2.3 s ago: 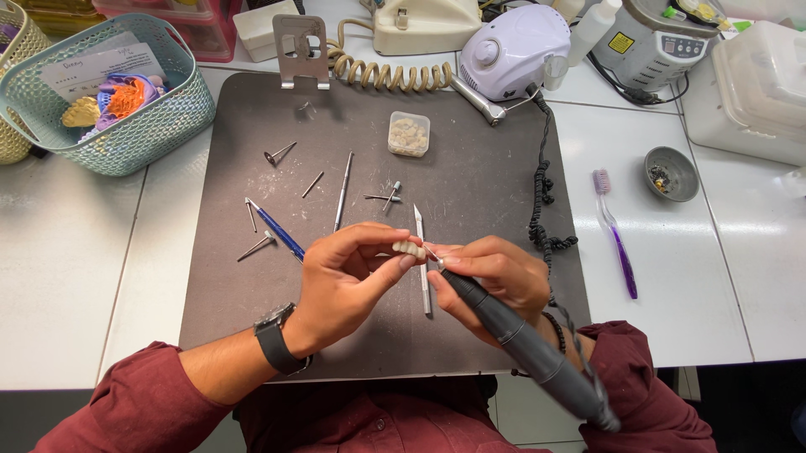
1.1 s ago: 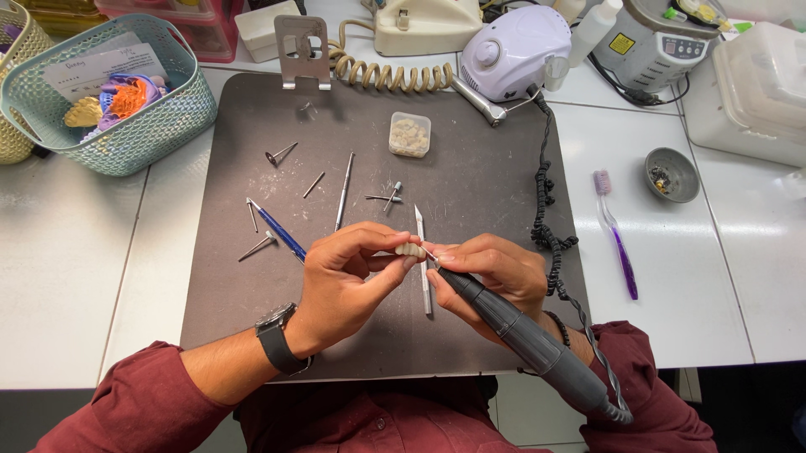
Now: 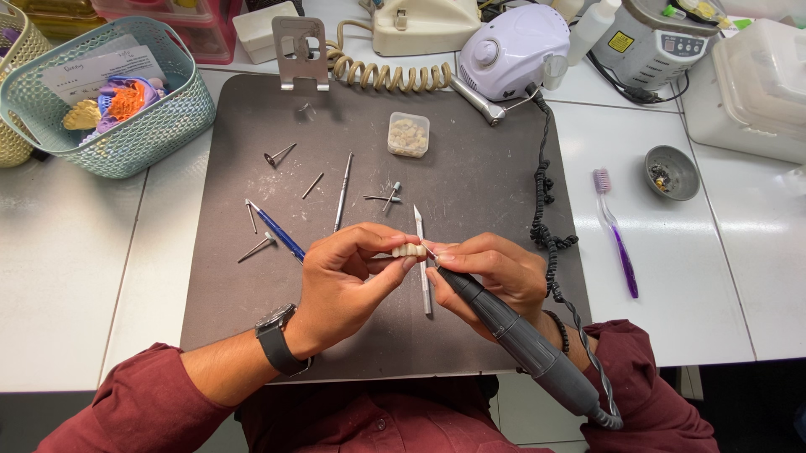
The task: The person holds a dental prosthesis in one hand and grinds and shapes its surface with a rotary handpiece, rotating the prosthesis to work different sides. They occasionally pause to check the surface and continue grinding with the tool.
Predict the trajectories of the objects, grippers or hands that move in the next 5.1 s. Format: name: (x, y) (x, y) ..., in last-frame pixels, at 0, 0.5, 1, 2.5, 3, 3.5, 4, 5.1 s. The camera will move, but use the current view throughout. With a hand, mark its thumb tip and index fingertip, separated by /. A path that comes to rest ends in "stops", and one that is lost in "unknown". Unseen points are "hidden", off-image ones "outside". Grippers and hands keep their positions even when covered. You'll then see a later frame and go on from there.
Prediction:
left hand: (406, 263)/(404, 247) (404, 260)/(405, 237) (403, 259)/(408, 229) (407, 261)/(408, 235) stops

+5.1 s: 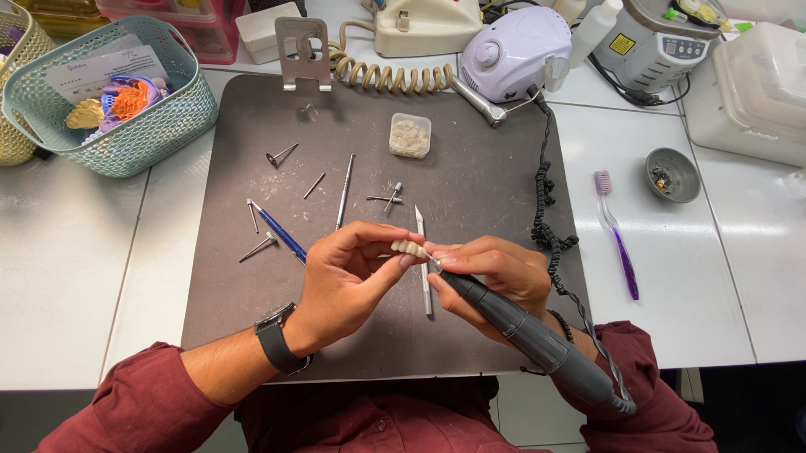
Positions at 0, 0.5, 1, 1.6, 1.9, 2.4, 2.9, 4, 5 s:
black corded rotary handpiece: (526, 333) (501, 350) (500, 348) (501, 345) (502, 344) (510, 343) (505, 345) (528, 328) (517, 337)
left hand: (406, 262)/(406, 237) (410, 265)/(404, 253) (409, 264)/(405, 251) (410, 264)/(404, 255) (410, 265)/(407, 254) (407, 266)/(406, 250) (408, 263)/(409, 243) (405, 261)/(407, 236) (407, 263)/(404, 250)

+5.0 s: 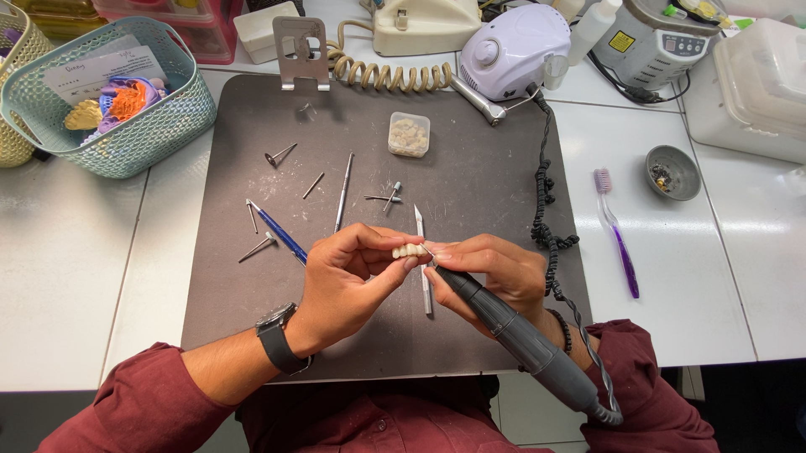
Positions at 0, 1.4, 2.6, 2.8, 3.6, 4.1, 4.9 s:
black corded rotary handpiece: (518, 336) (508, 333) (497, 343) (494, 345) (495, 338) (535, 310) (527, 320)
left hand: (408, 262)/(404, 249) (408, 263)/(403, 252) (412, 266)/(402, 260) (413, 267)/(401, 260) (412, 263)/(407, 249) (404, 253)/(410, 231) (408, 260)/(413, 237)
right hand: (428, 274)/(439, 259) (430, 265)/(442, 255) (423, 270)/(437, 254) (423, 272)/(435, 255) (420, 275)/(432, 256) (444, 264)/(453, 253) (434, 270)/(446, 255)

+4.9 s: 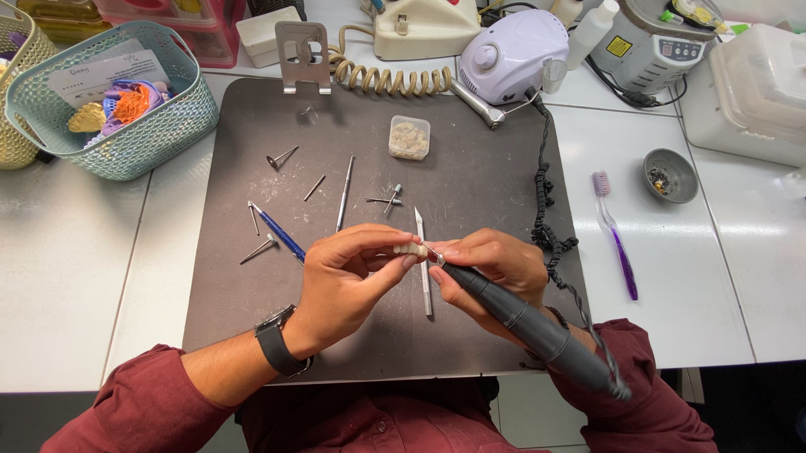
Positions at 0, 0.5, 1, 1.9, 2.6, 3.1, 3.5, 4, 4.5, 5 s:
black corded rotary handpiece: (526, 322) (499, 349) (534, 322) (539, 317) (545, 309) (543, 315) (516, 341) (514, 340) (544, 304) (511, 341)
left hand: (408, 262)/(413, 239) (408, 266)/(412, 248) (407, 263)/(415, 238) (406, 265)/(417, 236) (408, 267)/(417, 233) (409, 268)/(411, 244) (410, 268)/(411, 255) (409, 267)/(413, 252) (405, 263)/(406, 245) (411, 267)/(413, 248)

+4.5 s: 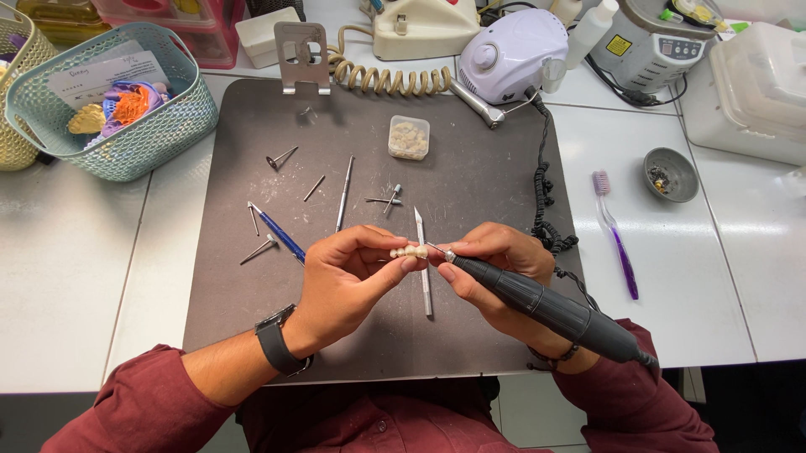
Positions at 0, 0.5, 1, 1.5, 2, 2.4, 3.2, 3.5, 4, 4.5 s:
black corded rotary handpiece: (544, 303) (511, 341) (504, 345) (526, 331) (521, 334) (541, 314) (553, 275) (546, 275) (520, 327) (501, 343)
left hand: (405, 263)/(406, 245) (411, 267)/(414, 248) (412, 269)/(412, 258) (409, 265)/(416, 245) (406, 265)/(414, 242) (406, 264)/(414, 234) (403, 258)/(404, 237) (405, 260)/(406, 239) (411, 266)/(406, 257) (412, 271)/(408, 261)
right hand: (446, 269)/(454, 254) (427, 274)/(442, 261) (422, 275)/(435, 261) (432, 275)/(442, 261) (427, 283)/(439, 264) (439, 271)/(447, 256) (464, 243)/(470, 228) (461, 248)/(463, 230) (433, 269)/(444, 257) (418, 283)/(429, 261)

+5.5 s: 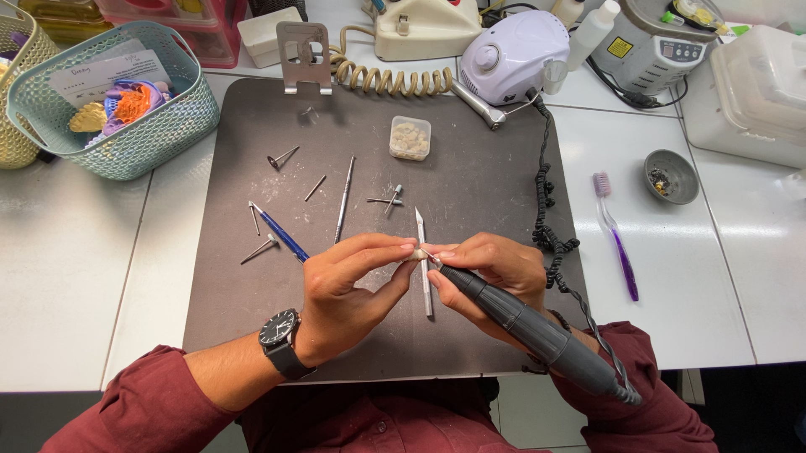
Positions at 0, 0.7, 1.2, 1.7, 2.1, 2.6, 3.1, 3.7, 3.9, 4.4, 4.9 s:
black corded rotary handpiece: (528, 326) (549, 301) (543, 299) (539, 303) (535, 306) (533, 307) (546, 294) (536, 303) (538, 301) (537, 303) (532, 309)
left hand: (411, 264)/(414, 245) (410, 263)/(411, 244) (413, 257)/(417, 249) (419, 270)/(424, 259) stops
right hand: (433, 278)/(441, 260) (450, 270)/(457, 253) (447, 260)/(453, 244) (444, 268)/(451, 253) (437, 279)/(443, 258) (430, 286)/(435, 262) (446, 272)/(453, 255) (434, 278)/(443, 260) (437, 269)/(448, 255) (436, 271)/(445, 255) (434, 280)/(443, 259)

